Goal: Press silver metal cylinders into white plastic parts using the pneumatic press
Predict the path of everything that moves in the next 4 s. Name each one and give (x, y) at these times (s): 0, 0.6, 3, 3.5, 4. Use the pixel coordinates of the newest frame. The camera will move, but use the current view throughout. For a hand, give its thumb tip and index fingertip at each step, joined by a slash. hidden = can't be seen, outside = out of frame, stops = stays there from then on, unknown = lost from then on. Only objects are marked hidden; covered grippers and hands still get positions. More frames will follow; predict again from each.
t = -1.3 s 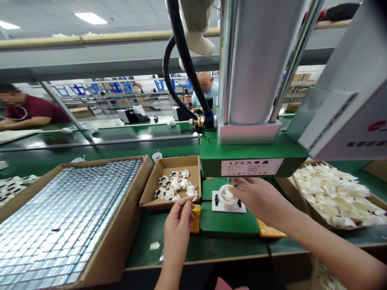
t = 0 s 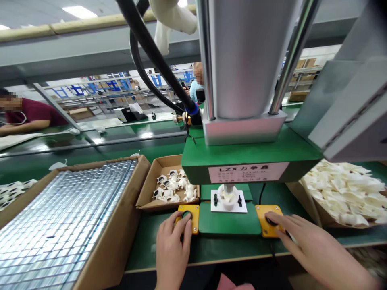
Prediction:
stack of silver metal cylinders: hidden hidden hidden (25, 226) (208, 254)
left hand: (189, 225)/(190, 217) (171, 219)/(166, 210) (84, 202)/(79, 202) (29, 204)/(46, 201) (199, 230)/(218, 240)
right hand: (280, 232)/(266, 215) (229, 187)/(234, 194) unknown

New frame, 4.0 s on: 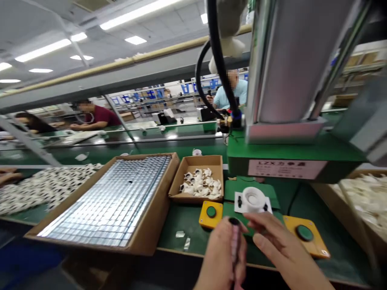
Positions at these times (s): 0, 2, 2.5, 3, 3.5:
stack of silver metal cylinders: (235, 242) hidden (221, 239) (205, 218) (208, 217)
right hand: (254, 239)/(243, 221) (370, 186)/(369, 188) (263, 197)/(262, 204) (305, 224)/(299, 214) (312, 241)/(304, 228)

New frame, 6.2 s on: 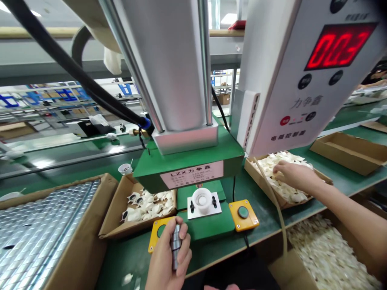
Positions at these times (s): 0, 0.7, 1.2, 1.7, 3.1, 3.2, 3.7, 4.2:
stack of silver metal cylinders: (175, 246) (174, 246) (174, 250) (172, 255) (161, 256) (160, 255) (169, 240) hidden
white plastic part: hidden hidden hidden hidden (204, 202) (204, 202) (201, 199) (248, 193)
left hand: (178, 220)/(181, 223) (176, 222)/(180, 225) (174, 224)/(180, 228) (169, 227)/(178, 230) (170, 247)/(169, 233) (169, 246)/(168, 233) (182, 231)/(178, 231) unknown

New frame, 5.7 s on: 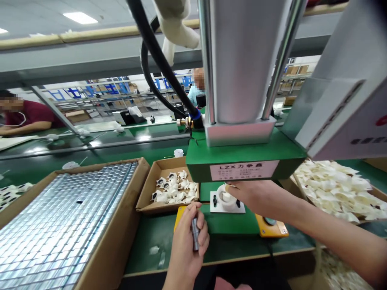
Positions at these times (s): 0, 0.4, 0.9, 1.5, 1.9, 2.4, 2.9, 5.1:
left hand: (197, 206)/(201, 206) (196, 207)/(200, 208) (202, 206)/(205, 207) (217, 206)/(216, 202) (216, 207)/(217, 205) (208, 212)/(210, 208) (187, 232)/(189, 218) (239, 192)/(233, 187)
right hand: (242, 190)/(235, 193) (240, 190)/(236, 192) (233, 186)/(231, 182) (232, 186)/(230, 186) (232, 186)/(229, 187) (246, 195)/(238, 188) (282, 235)/(268, 217) (269, 217)/(259, 210)

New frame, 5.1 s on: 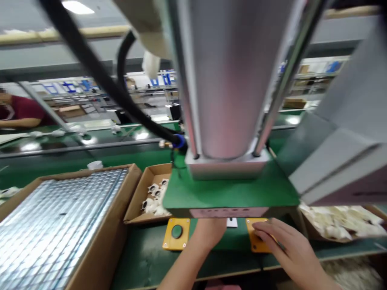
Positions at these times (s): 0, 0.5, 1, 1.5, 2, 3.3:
stack of silver metal cylinders: hidden (198, 232) (187, 243) (185, 254) (182, 253) hidden
left hand: (231, 209)/(224, 205) (208, 212)/(202, 232) (190, 217)/(194, 238) (191, 226)/(193, 222) (186, 228)/(190, 224) (172, 245)/(176, 234)
right hand: (260, 235)/(250, 227) (305, 180)/(303, 175) unknown

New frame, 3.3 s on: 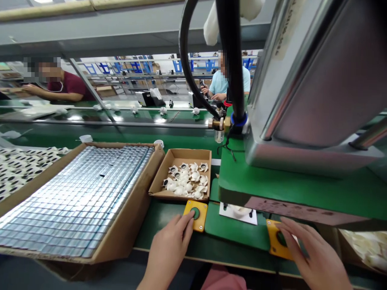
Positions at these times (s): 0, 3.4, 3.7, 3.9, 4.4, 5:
white plastic part: hidden hidden hidden (251, 210) (241, 204) (241, 207)
left hand: (190, 222)/(193, 214) (223, 200)/(222, 210) (239, 211)/(240, 212) (251, 224)/(247, 207) (244, 209)/(237, 198) (228, 206)/(225, 199)
right hand: (283, 239)/(277, 226) (348, 195)/(350, 187) (329, 203)/(323, 205) (261, 209)/(259, 216) (260, 206)/(256, 206) (260, 213)/(258, 209)

